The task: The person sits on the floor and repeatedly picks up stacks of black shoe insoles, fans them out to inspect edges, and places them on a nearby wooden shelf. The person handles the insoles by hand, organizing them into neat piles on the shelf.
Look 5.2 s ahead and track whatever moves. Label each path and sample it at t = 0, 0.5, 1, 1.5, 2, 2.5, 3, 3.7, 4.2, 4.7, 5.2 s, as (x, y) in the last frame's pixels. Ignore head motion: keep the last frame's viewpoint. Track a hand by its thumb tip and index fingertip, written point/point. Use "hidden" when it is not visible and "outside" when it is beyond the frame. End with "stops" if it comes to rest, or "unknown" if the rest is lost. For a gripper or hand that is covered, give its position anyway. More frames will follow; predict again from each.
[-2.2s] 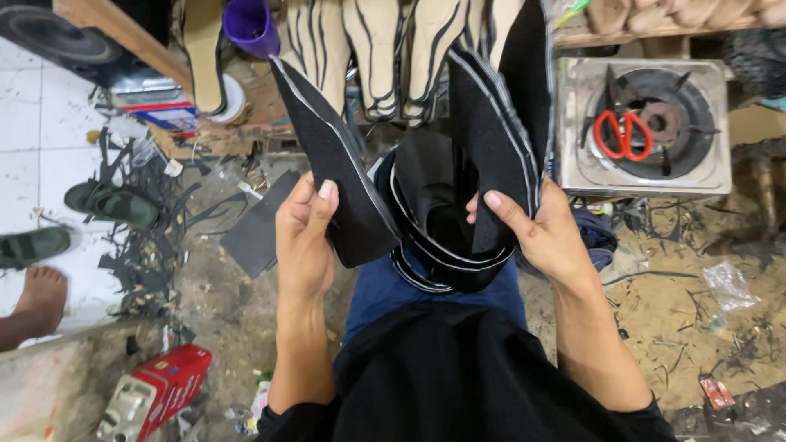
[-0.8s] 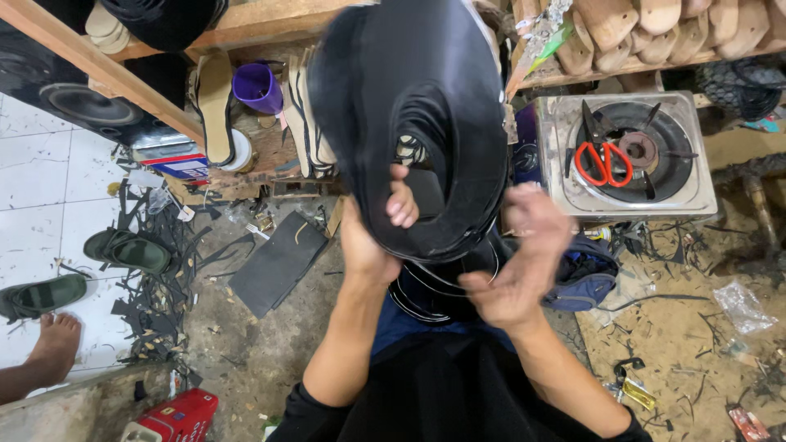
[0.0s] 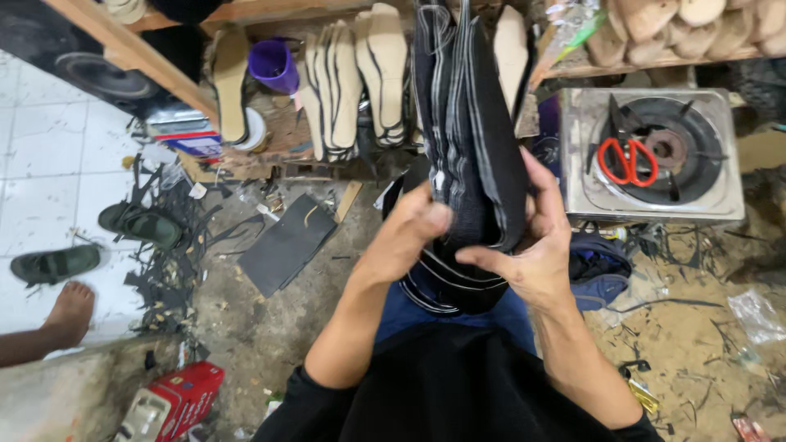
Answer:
stack of black shoe pieces: (469, 141) (463, 163) (465, 165) (471, 158) (478, 153) (485, 160) (493, 160) (494, 151) (485, 159) (480, 163) (483, 167)
left hand: (447, 209)/(464, 177) (439, 204)/(447, 201) (437, 199)/(457, 195) (450, 207)/(465, 194) (447, 208)/(460, 190) (450, 207)/(463, 185) (459, 213)/(466, 177) (457, 209)/(466, 176) (461, 212)/(467, 174) (458, 209)/(462, 175) (433, 199)/(458, 186)
right hand: (467, 256)/(517, 153) (484, 216)/(507, 182) (493, 213)/(502, 184) (496, 218)/(505, 187) (494, 225)/(512, 193) (500, 218)/(518, 187) (506, 217)/(526, 192) (501, 223)/(523, 196) (512, 209)/(526, 179) (521, 203)/(523, 177) (524, 201)/(528, 175)

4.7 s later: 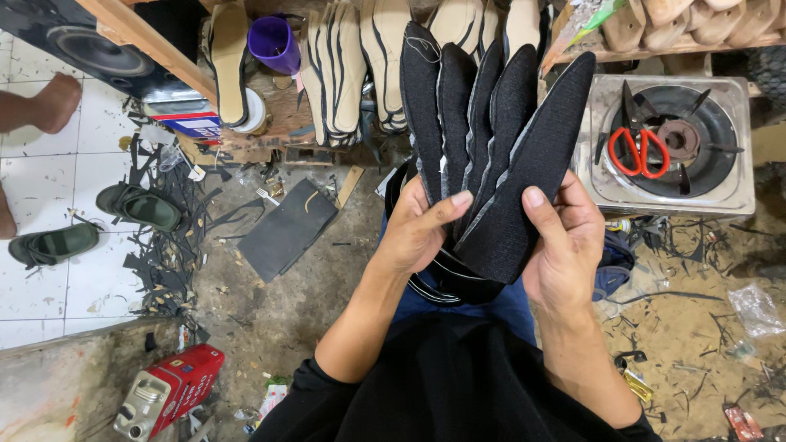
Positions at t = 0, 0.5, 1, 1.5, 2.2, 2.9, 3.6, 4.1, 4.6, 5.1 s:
stack of black shoe pieces: (489, 150) (492, 155) (491, 135) (268, 156) (264, 169) (360, 162) (363, 155) (370, 150) (446, 229) (452, 283)
stack of black white-edged shoe pieces: (452, 284) (452, 284) (452, 284) (449, 223) (445, 218) (510, 159) (526, 155) (522, 152) (565, 140) (537, 135)
left hand: (463, 198)/(469, 163) (438, 186)/(464, 173) (499, 215)/(487, 173) (304, 179)/(280, 159) (301, 188)/(278, 172) (378, 201)/(377, 178) (407, 208)/(396, 178) (419, 204)/(407, 181) (469, 290)/(457, 240) (504, 230)/(487, 176)
right hand: (530, 193)/(533, 166) (533, 191)/(538, 164) (520, 172)/(521, 138) (461, 290)/(461, 255) (436, 299)/(442, 257) (475, 268)/(496, 248) (481, 261)/(498, 244) (480, 256)/(493, 234) (502, 246)/(520, 227) (530, 233)/(512, 200)

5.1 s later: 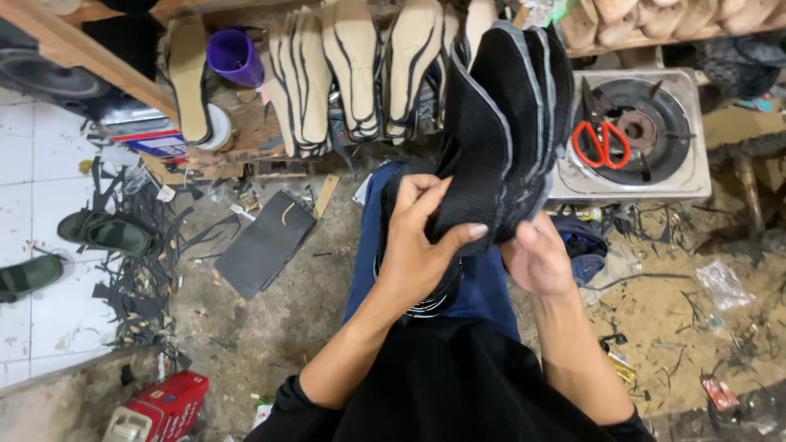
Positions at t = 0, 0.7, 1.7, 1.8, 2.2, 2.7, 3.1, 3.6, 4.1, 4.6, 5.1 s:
stack of black white-edged shoe pieces: (504, 135) (479, 141) (476, 130) (474, 130) (467, 127) (464, 136) (467, 134) (478, 133) (486, 129) (484, 138) (482, 140)
left hand: (480, 229)/(459, 177) (459, 226)/(449, 199) (445, 220)/(431, 193) (445, 221)/(430, 196) (445, 221)/(432, 199) (444, 218)/(430, 191) (446, 221)/(432, 193) (441, 217)/(438, 187) (436, 217)/(439, 186) (436, 211)/(441, 194) (426, 212)/(431, 207)
right hand: (506, 230)/(486, 199) (513, 197)/(499, 175) (503, 197)/(493, 179) (502, 195)/(493, 179) (502, 194)/(493, 170) (497, 191)/(488, 169) (498, 196)/(493, 170) (494, 198)/(500, 170) (502, 208)/(505, 175) (487, 209)/(502, 175) (490, 210)/(502, 175)

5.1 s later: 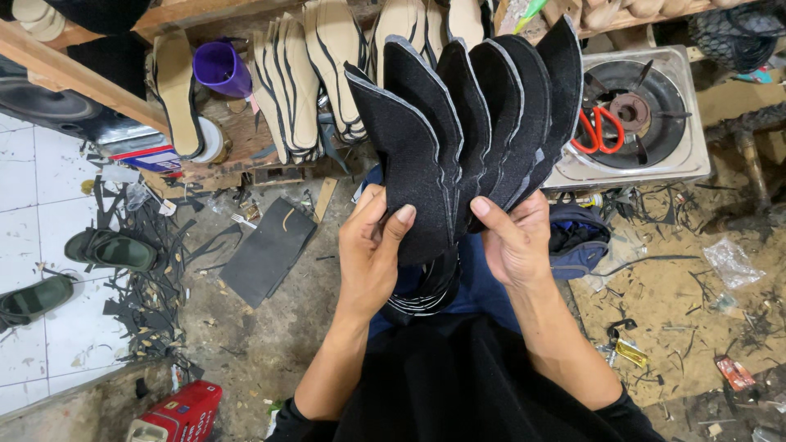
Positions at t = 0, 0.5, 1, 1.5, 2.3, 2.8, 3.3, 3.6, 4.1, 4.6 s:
stack of black white-edged shoe pieces: (462, 135) (459, 139) (457, 146) (459, 146) (455, 143) (450, 149) (448, 146) (448, 147) (466, 136) (493, 134)
left hand: (411, 211)/(416, 206) (417, 212)/(421, 206) (416, 212)/(420, 207) (426, 214)/(428, 193) (428, 222)/(429, 196) (419, 212)/(422, 189) (418, 213)/(419, 187) (416, 214)/(417, 187) (464, 236)/(441, 172) (408, 207)/(380, 152)
right hand: (476, 205)/(486, 169) (475, 209)/(484, 170) (462, 215)/(476, 172) (469, 213)/(477, 173) (489, 210)/(482, 179) (470, 204)/(471, 181) (468, 207)/(469, 182) (466, 209)/(467, 183) (472, 200)/(482, 167) (519, 204)/(507, 164)

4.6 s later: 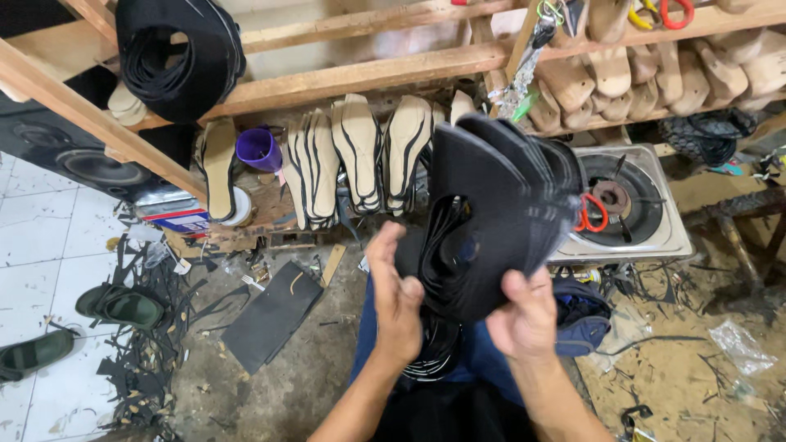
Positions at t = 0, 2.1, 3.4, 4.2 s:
stack of black shoe pieces: (436, 346) (427, 299) (435, 172) (422, 199)
stack of black white-edged shoe pieces: (491, 215) outside stops
left hand: (416, 276)/(392, 228) (416, 317)/(406, 290) (429, 271)/(420, 241) (344, 236)/(381, 213)

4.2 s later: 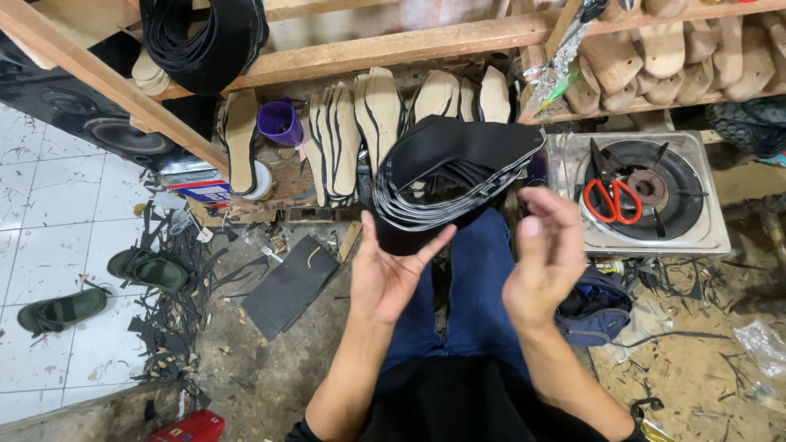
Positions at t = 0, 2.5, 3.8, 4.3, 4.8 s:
stack of black shoe pieces: (448, 182) outside outside outside hidden
thick stack of black shoe pieces: hidden hidden hidden outside (409, 231)
left hand: (366, 215)/(403, 193) outside (446, 192)/(443, 159) (413, 236)/(413, 187) (442, 264)/(440, 241)
right hand: (515, 219)/(527, 195) (473, 243)/(468, 237) unknown

